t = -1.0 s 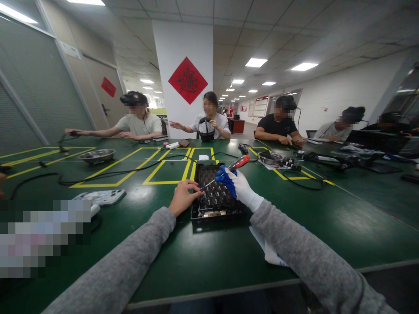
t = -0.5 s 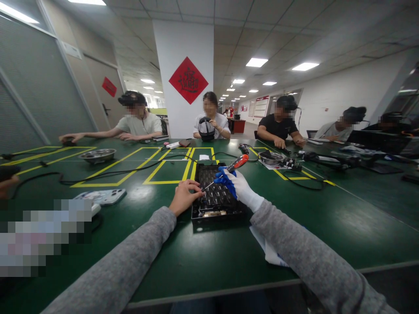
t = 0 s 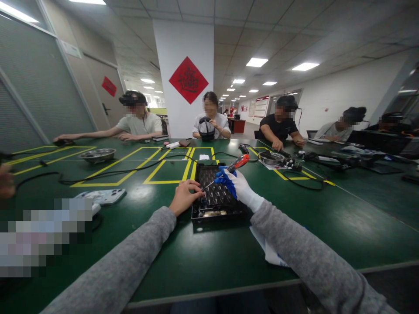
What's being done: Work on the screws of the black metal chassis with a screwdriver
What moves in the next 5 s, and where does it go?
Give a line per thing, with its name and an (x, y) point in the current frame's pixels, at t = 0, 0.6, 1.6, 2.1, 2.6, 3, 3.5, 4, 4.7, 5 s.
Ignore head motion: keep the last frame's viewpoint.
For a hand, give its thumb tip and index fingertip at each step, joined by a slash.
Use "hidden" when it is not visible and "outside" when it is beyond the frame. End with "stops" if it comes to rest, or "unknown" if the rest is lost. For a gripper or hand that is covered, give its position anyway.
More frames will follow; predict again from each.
left hand: (204, 193)/(201, 193) (205, 195)/(203, 192) (210, 193)/(219, 203) (210, 194)/(219, 205) (210, 193)/(217, 204) (222, 196)/(219, 198) (222, 198)/(219, 199) stops
right hand: (226, 169)/(223, 168) (228, 167)/(225, 168) (233, 167)/(224, 173) (232, 167)/(224, 173) (235, 165)/(226, 170) (236, 164)/(226, 166) (228, 167)/(224, 166) (229, 167)/(222, 167) (228, 167)/(218, 170) (226, 169)/(223, 171)

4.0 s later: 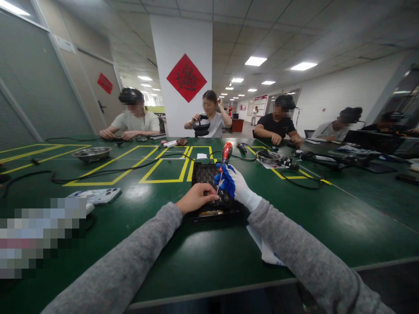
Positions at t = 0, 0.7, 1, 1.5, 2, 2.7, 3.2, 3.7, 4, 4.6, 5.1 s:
screwdriver with red and black handle: (224, 167) (222, 166) (223, 167) (222, 167) (222, 166) (222, 165) (223, 165) (223, 167) (222, 167) (232, 163) (225, 168)
left hand: (219, 197)/(216, 199) (220, 199)/(216, 201) (220, 199)/(217, 202) (220, 199)/(217, 202) (220, 199)/(219, 201) (220, 199)/(218, 201) (220, 199)/(218, 200) (220, 200)/(218, 201) (219, 200)/(220, 200) (207, 185)/(203, 186) (204, 187)/(199, 190)
right hand: (226, 167)/(220, 166) (226, 166)/(215, 170) (223, 169)/(220, 171) (225, 167)/(216, 169) (224, 167)/(215, 168) (226, 167)/(217, 167) (225, 168)/(216, 169) (225, 168)/(216, 168) (225, 168)/(216, 168) (230, 166)/(228, 164) (221, 173)/(220, 169)

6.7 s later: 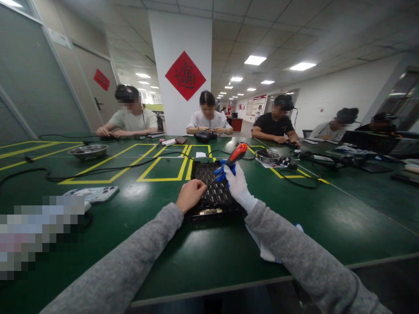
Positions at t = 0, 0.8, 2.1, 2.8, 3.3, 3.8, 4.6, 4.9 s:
left hand: (205, 187)/(205, 192) (206, 182)/(205, 191) (218, 193)/(220, 207) (218, 191)/(219, 204) (222, 193)/(220, 195) (221, 193)/(218, 194) stops

